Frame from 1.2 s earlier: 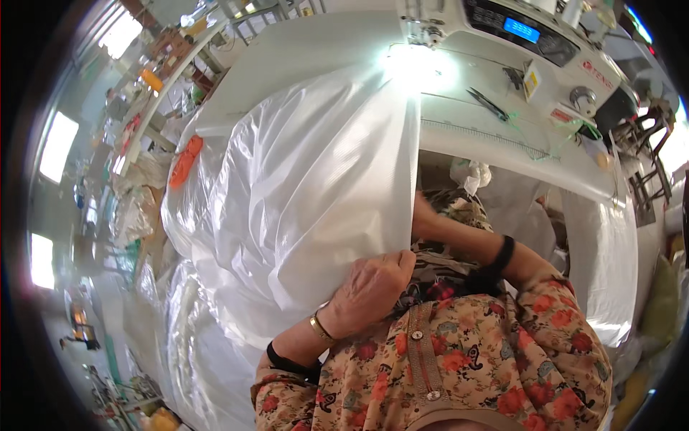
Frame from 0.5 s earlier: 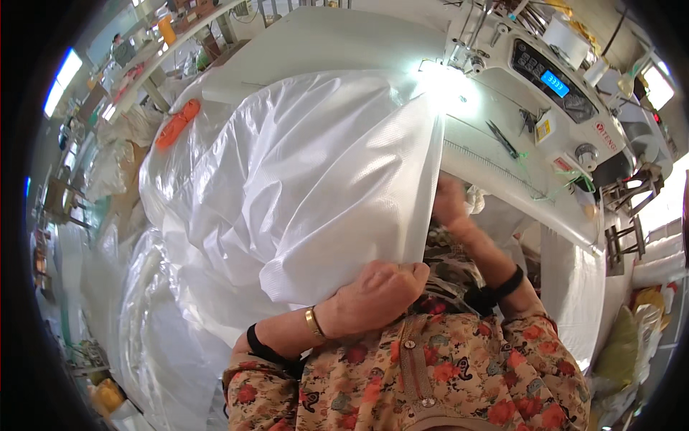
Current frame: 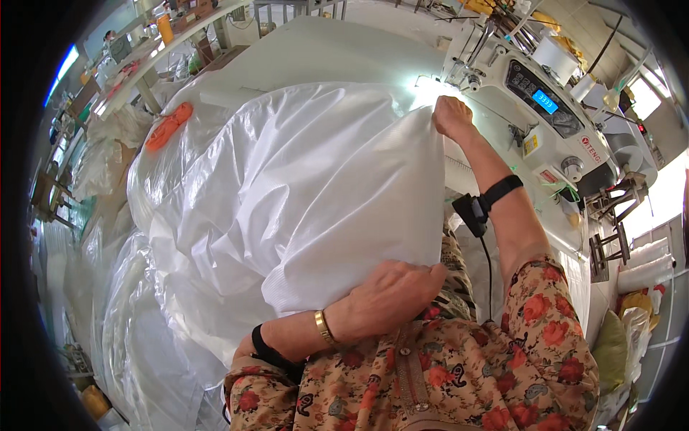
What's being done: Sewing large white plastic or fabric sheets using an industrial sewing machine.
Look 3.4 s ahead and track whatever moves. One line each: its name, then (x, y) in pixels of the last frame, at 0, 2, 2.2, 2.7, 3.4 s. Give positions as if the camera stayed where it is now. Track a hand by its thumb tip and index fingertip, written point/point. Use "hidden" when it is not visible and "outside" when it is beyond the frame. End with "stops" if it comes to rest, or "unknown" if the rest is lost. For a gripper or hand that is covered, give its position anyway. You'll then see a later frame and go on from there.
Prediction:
large white woven plastic sheet: (318, 199) (317, 161) (319, 156) (325, 132) (313, 155)
left hand: (419, 287)/(423, 280) (429, 205)/(424, 203) (426, 207)/(422, 204) (417, 166)/(412, 165) (323, 267)/(291, 239)
right hand: (444, 117)/(442, 113) (430, 153)/(430, 150) (429, 161)/(427, 155) (418, 129)/(418, 128) (415, 203)/(419, 189)

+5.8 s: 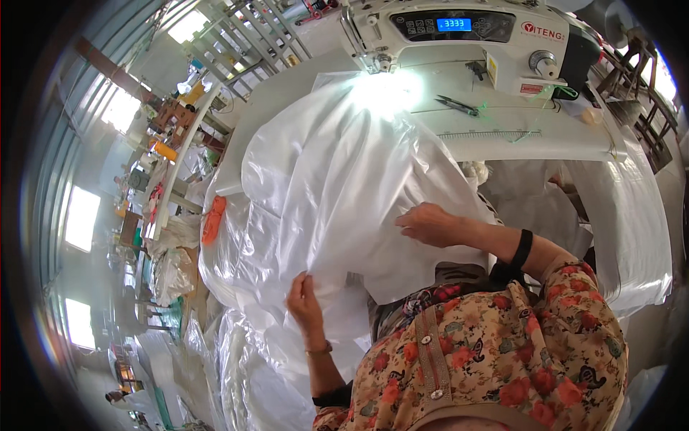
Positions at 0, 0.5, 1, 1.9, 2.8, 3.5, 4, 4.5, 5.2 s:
large white woven plastic sheet: (334, 199) (333, 195) (331, 194) (323, 200) (334, 206) (343, 201) (341, 202) (347, 200) (351, 203)
left hand: (306, 279)/(298, 270) (253, 253)/(252, 235) (241, 242)/(242, 227) (227, 234)/(230, 226) (326, 313)/(310, 313) (340, 292)/(330, 275) (338, 246)/(346, 237) (321, 210)/(331, 211) (389, 266)/(393, 260)
right hand: (413, 234)/(409, 227) (308, 225)/(298, 222) (264, 209)/(256, 207) (317, 271)/(304, 274) (371, 306)/(362, 287) (393, 307)/(398, 302) (397, 204)/(400, 209) (405, 241)/(409, 246) (406, 283)/(404, 273)

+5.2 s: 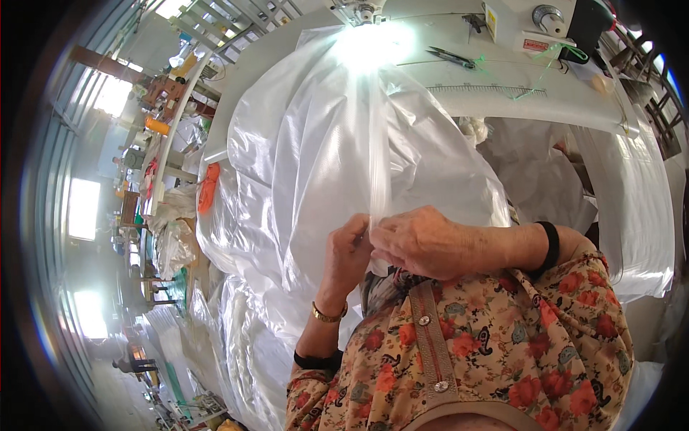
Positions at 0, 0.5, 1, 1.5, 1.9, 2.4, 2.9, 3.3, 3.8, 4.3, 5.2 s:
large white woven plastic sheet: (328, 167) (329, 161) (324, 167) (301, 190) (305, 186) (298, 162) (297, 161) (298, 178) (296, 177) (296, 174) (293, 164)
left hand: (372, 233)/(377, 226) (371, 228)/(376, 227) (357, 216)/(362, 221) (383, 218)/(380, 223) (383, 220)/(378, 222) (295, 206)/(293, 201) (378, 249)/(377, 246) (383, 251)/(380, 244) (411, 242)/(408, 238) (413, 244)/(409, 240) (409, 216)/(405, 212)
right hand: (388, 253)/(385, 241) (387, 272)/(387, 267) (483, 167)/(484, 160) (408, 259)/(421, 252) (392, 287)/(401, 273) (347, 192)/(345, 168) (337, 192)/(331, 174) (378, 60)/(387, 53) (379, 50)/(386, 46) (397, 83)/(395, 83) (391, 80)/(394, 79)

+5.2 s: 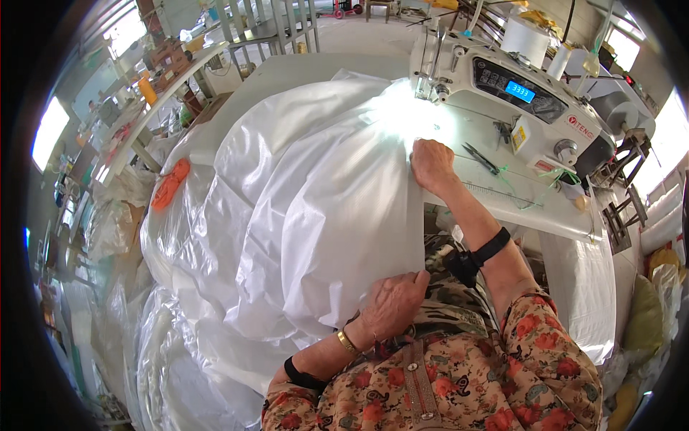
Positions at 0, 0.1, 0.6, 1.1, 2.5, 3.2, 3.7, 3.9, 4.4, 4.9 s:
large white woven plastic sheet: (301, 205) (299, 202) (300, 204) (301, 206) (299, 199) (297, 201) (325, 208) (343, 211) (319, 203) (329, 201)
left hand: (416, 290)/(415, 286) (416, 288)/(415, 285) (416, 250)/(414, 244) (422, 234)/(421, 229) (424, 208)/(417, 192) (313, 308)/(315, 313) (224, 338)/(219, 310) (218, 337)/(201, 305) (184, 325)/(199, 288) (167, 254)/(174, 237)
right hand: (419, 157)/(420, 156) (420, 161)/(420, 160) (414, 130)/(413, 133) (423, 135)/(426, 132) (411, 131)/(418, 127) (430, 239)/(434, 238) (439, 287)/(431, 294) (433, 235)/(414, 222) (320, 211)/(301, 194) (372, 270)/(364, 272)

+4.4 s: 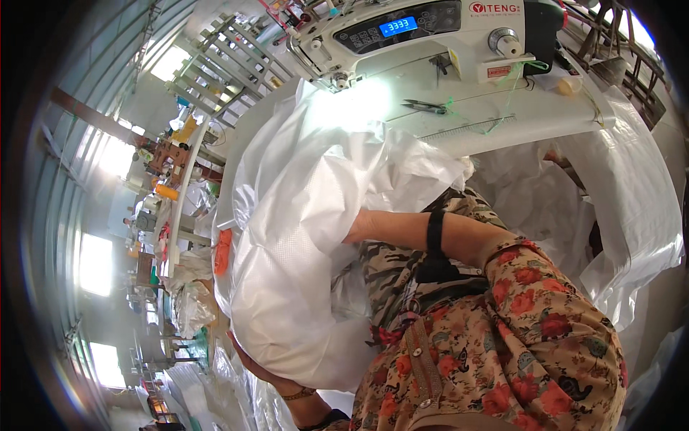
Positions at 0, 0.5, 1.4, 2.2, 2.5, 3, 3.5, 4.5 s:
large white woven plastic sheet: (301, 221) (314, 214) (296, 229) (306, 236) (306, 235) (303, 228) (298, 222) (294, 225)
left hand: (233, 342)/(239, 316) (218, 302)/(220, 289) (314, 278)/(320, 275) (368, 281)/(367, 280) (368, 274)/(374, 276) (341, 264)/(348, 273) (327, 264)/(336, 269) (340, 263)/(346, 273)
right hand: (308, 226)/(294, 218) (373, 255)/(369, 259) (385, 207)/(387, 209) (385, 313)/(394, 305) (381, 316)/(385, 307) (406, 180)/(410, 164) (402, 209)/(394, 191) (459, 180)/(454, 182)

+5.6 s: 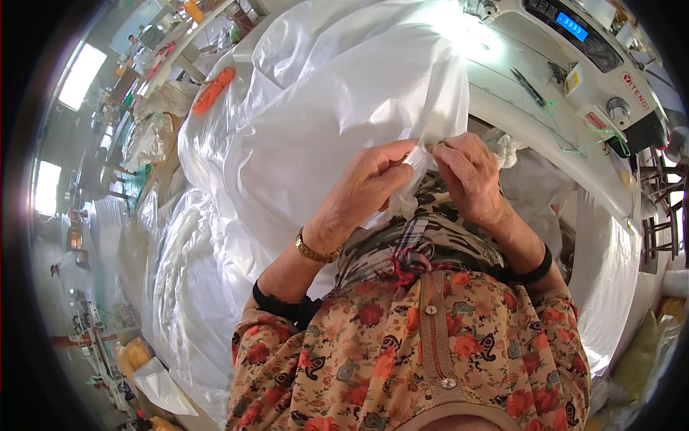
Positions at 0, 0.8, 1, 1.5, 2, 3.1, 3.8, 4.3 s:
large white woven plastic sheet: (328, 119) (294, 110) (319, 70) (327, 116) (313, 108) (322, 97) (328, 102) (342, 98)
left hand: (413, 172)/(419, 150) (406, 82)/(394, 86) (462, 92)/(443, 91) (412, 179)/(404, 178) (423, 174)/(416, 174) (423, 173)/(413, 177) (436, 164)/(426, 167) (460, 173)/(450, 175)
right hand: (439, 162)/(436, 148) (431, 103)/(435, 94) (378, 99)/(373, 91) (436, 215)/(429, 214) (340, 140)/(321, 147) (431, 96)/(428, 107) (458, 49)/(478, 54) (471, 58)/(468, 53)

